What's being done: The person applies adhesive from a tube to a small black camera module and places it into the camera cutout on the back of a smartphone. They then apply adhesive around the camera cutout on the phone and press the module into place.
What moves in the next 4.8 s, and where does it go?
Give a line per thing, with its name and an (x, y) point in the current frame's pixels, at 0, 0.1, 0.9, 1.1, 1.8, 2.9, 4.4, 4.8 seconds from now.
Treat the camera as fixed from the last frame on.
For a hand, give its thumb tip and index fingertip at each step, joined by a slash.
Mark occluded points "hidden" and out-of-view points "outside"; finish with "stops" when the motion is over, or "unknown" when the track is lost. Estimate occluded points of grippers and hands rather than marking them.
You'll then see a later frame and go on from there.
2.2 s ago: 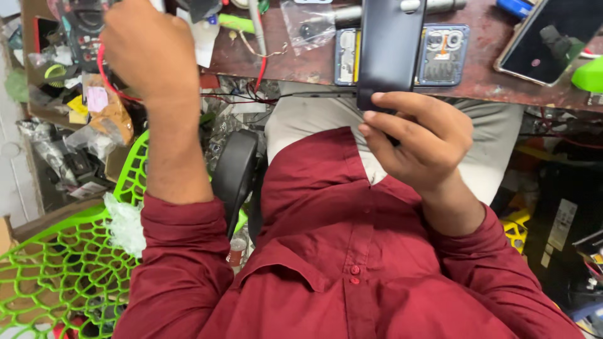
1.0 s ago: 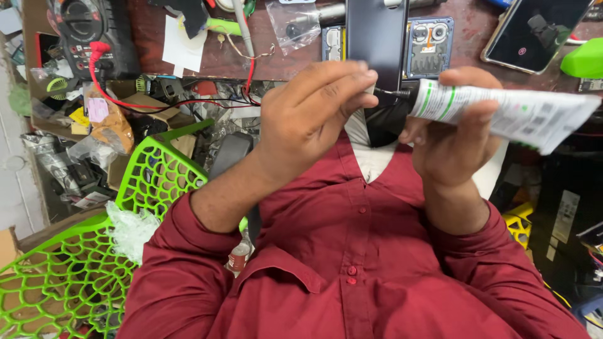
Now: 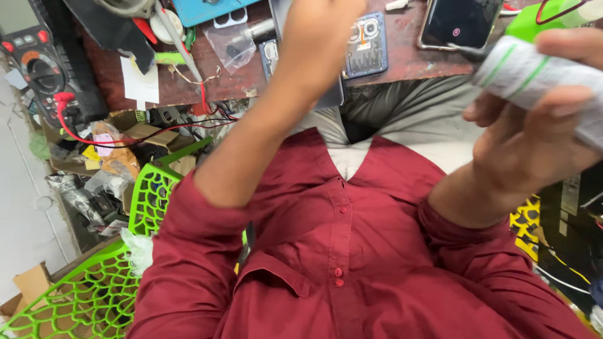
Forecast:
white adhesive tube: (561, 87) (534, 90) (345, 140) (369, 140) (391, 128) (362, 146) (382, 139) (433, 109)
small black camera module: hidden hidden (290, 105) (298, 109) (304, 82) (298, 81) (310, 76) (315, 73)
left hand: outside (319, 49)/(328, 15) (289, 117)/(273, 51) (295, 118)/(299, 81) (289, 105)/(301, 80) (294, 108)/(285, 88) (299, 102)/(299, 83) (303, 99)/(301, 80)
right hand: (568, 113)/(532, 69) (530, 104)/(514, 59) (304, 146)/(339, 112) (320, 136)/(362, 110) (365, 140)/(399, 82) (330, 143)/(352, 99) (357, 127)/(374, 96) (433, 124)/(417, 85)

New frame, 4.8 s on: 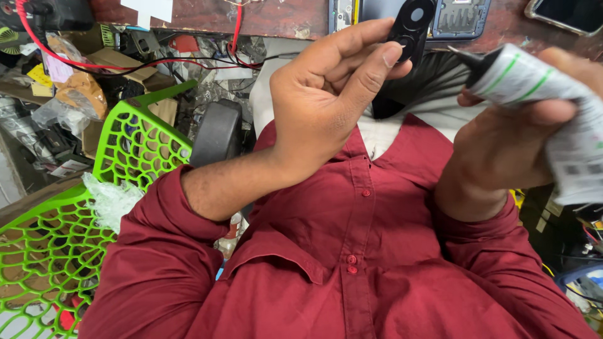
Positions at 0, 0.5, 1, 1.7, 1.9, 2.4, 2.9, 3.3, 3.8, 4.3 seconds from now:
white adhesive tube: (556, 108) (587, 56) (590, 37) (545, 120) (547, 117) (579, 151) (580, 168) (587, 179) (592, 102) (557, 91)
small black camera module: (411, 28) (411, 29) (408, 34) (401, 42) (403, 41) (428, 76) (428, 75) (428, 76) (425, 70) (407, 42)
left hand: (385, 62)/(384, 35) (385, 60)/(387, 33) (383, 59)/(383, 37) (378, 61)/(378, 40) (379, 60)/(381, 39) (403, 89)/(408, 69) (403, 90)/(410, 70) (404, 91)/(409, 71) (398, 86)/(404, 68) (388, 66)/(387, 47)
right hand: (559, 129)/(530, 72) outside/(565, 56) outside/(586, 52) outside/(594, 107) outside/(600, 100) outside outside outside outside/(580, 89) outside/(559, 59)

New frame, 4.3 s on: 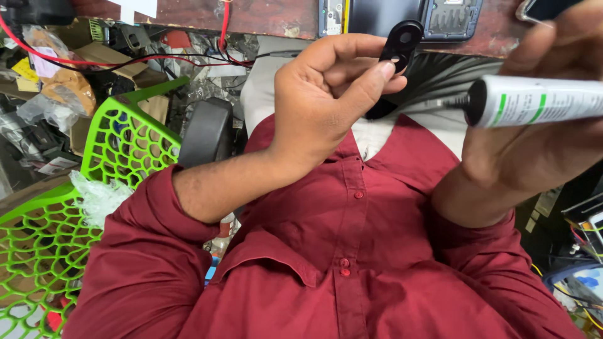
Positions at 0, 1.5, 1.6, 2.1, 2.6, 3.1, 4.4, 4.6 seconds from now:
white adhesive tube: (551, 101) (470, 151) (476, 148) (490, 144) (499, 141) (503, 140) (516, 144) (509, 147)
small black camera module: (400, 47) (407, 43) (407, 42) (412, 46) (413, 47) (414, 49) (425, 61) (421, 63)
left hand: (381, 71)/(381, 51) (383, 79)/(379, 65) (384, 78)/(380, 66) (389, 79)/(382, 68) (388, 79)/(383, 68) (386, 80)/(383, 66) (397, 85)/(391, 72) (396, 85)/(388, 72)
right hand: (602, 121)/(553, 68) (445, 152)/(531, 165) (449, 153)/(540, 157) (475, 154)/(565, 156) (487, 149)/(559, 150) (497, 129)/(556, 134) (530, 128)/(554, 137) (507, 147)/(540, 147)

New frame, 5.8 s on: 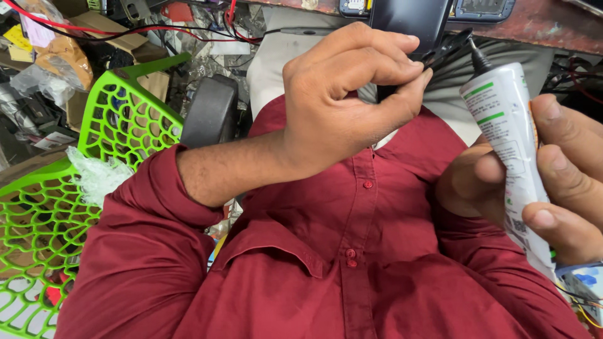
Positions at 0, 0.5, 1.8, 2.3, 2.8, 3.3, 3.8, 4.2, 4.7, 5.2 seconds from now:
white adhesive tube: (514, 158) (510, 159) (515, 156) (516, 160) (511, 166) (493, 167) (492, 173) (576, 97) (551, 88) (521, 84)
small black camera module: (446, 49) (444, 48) (460, 38) (451, 35) (450, 34) (446, 38) (441, 39) (445, 31) (472, 56) (438, 81)
left hand: (422, 76)/(409, 72) (424, 75)/(412, 71) (425, 70)/(420, 57) (419, 57)/(423, 51) (414, 57)/(422, 51) (417, 57)/(417, 64) (408, 51)/(418, 59) (415, 55)/(418, 55) (436, 92)/(435, 88) (433, 86)/(440, 38)
right hand: (507, 165)/(570, 192) (500, 174)/(572, 206) (505, 169)/(585, 191) (553, 146)/(576, 165) (530, 158)/(577, 185) (481, 169)/(552, 199) (469, 170)/(523, 197) (545, 92)/outside (472, 82)/(527, 60) (446, 98)/(502, 76)

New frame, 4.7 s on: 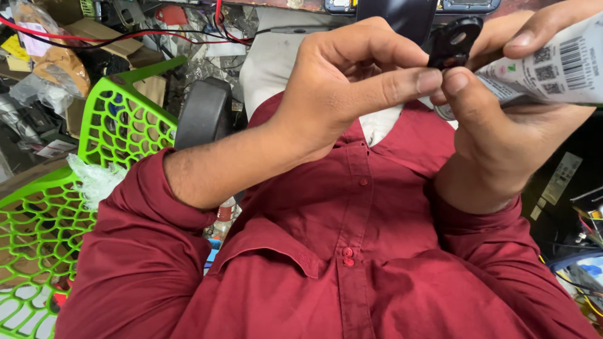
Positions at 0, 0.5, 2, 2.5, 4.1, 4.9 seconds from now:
white adhesive tube: (537, 75) (506, 72) (531, 110) (540, 107) (594, 171) (423, 31)
small black camera module: (453, 45) (420, 73) (412, 14) (418, 18) (444, 62) (449, 58)
left hand: (417, 84)/(415, 79) (413, 77)/(417, 27) (392, 39)/(375, 38) (397, 44)/(378, 34) (416, 86)/(423, 67) (418, 82)/(426, 66)
right hand: (457, 73)/(512, 47) (432, 91)/(487, 65) (527, 138)/(580, 96) (529, 130)/(568, 94) (598, 107)/outside outside

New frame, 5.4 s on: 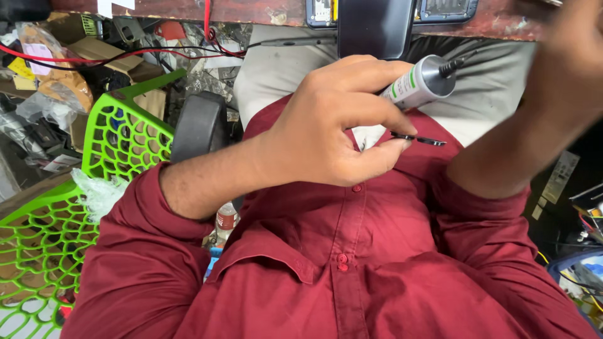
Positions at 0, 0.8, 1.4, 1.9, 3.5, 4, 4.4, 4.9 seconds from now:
white adhesive tube: (400, 94) (390, 103) (380, 105) (388, 88) hidden hidden hidden hidden
small black camera module: (418, 139) (418, 133) (406, 125) (413, 129) (360, 20) (362, 30) (377, 70) (367, 100)
small white tube cap: hidden (523, 51) (490, 61) (472, 23) hidden hidden hidden hidden
left hand: (395, 143)/(399, 128) (394, 138)/(396, 125) (385, 135)/(384, 125) (386, 136)/(393, 119) (346, 40)/(349, 34) (349, 46)/(346, 48) (361, 79)/(352, 75) (360, 105)/(351, 94)
right hand: (581, 18)/(568, 27) (549, 56)/(543, 25) (492, 71)/(515, 41) (489, 53)/(483, 2) unknown

